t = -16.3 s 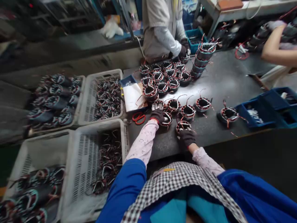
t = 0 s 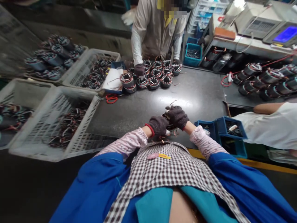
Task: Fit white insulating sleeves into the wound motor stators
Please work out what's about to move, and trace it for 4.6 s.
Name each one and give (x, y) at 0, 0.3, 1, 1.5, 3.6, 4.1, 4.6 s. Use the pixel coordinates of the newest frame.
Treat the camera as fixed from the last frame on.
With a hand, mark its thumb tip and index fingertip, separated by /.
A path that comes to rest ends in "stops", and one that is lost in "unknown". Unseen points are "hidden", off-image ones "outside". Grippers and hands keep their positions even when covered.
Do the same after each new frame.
left hand: (168, 132)/(168, 125) (170, 130)/(170, 127) (164, 126)/(169, 124) (163, 129)/(162, 126) (171, 119)/(170, 121) unknown
right hand: (166, 116)/(167, 115) (168, 116)/(167, 114) (173, 113)/(171, 115) (168, 116)/(166, 115) unknown

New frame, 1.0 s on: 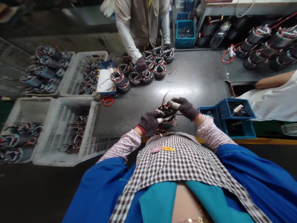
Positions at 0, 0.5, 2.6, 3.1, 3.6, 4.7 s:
wound motor stator with red leads: (166, 116) (166, 117) (165, 112) (168, 112) (171, 112) (174, 114)
small black sleeve: hidden hidden hidden hidden (239, 123) (196, 113)
left hand: (162, 119)/(167, 116) (161, 122)/(160, 120) (168, 110)/(168, 113) unknown

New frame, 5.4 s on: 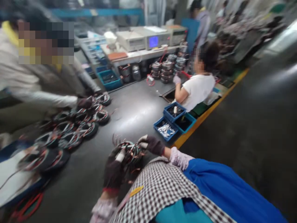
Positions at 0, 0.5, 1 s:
right hand: (138, 146)/(137, 146) (131, 150)/(128, 143) (149, 145)/(147, 144)

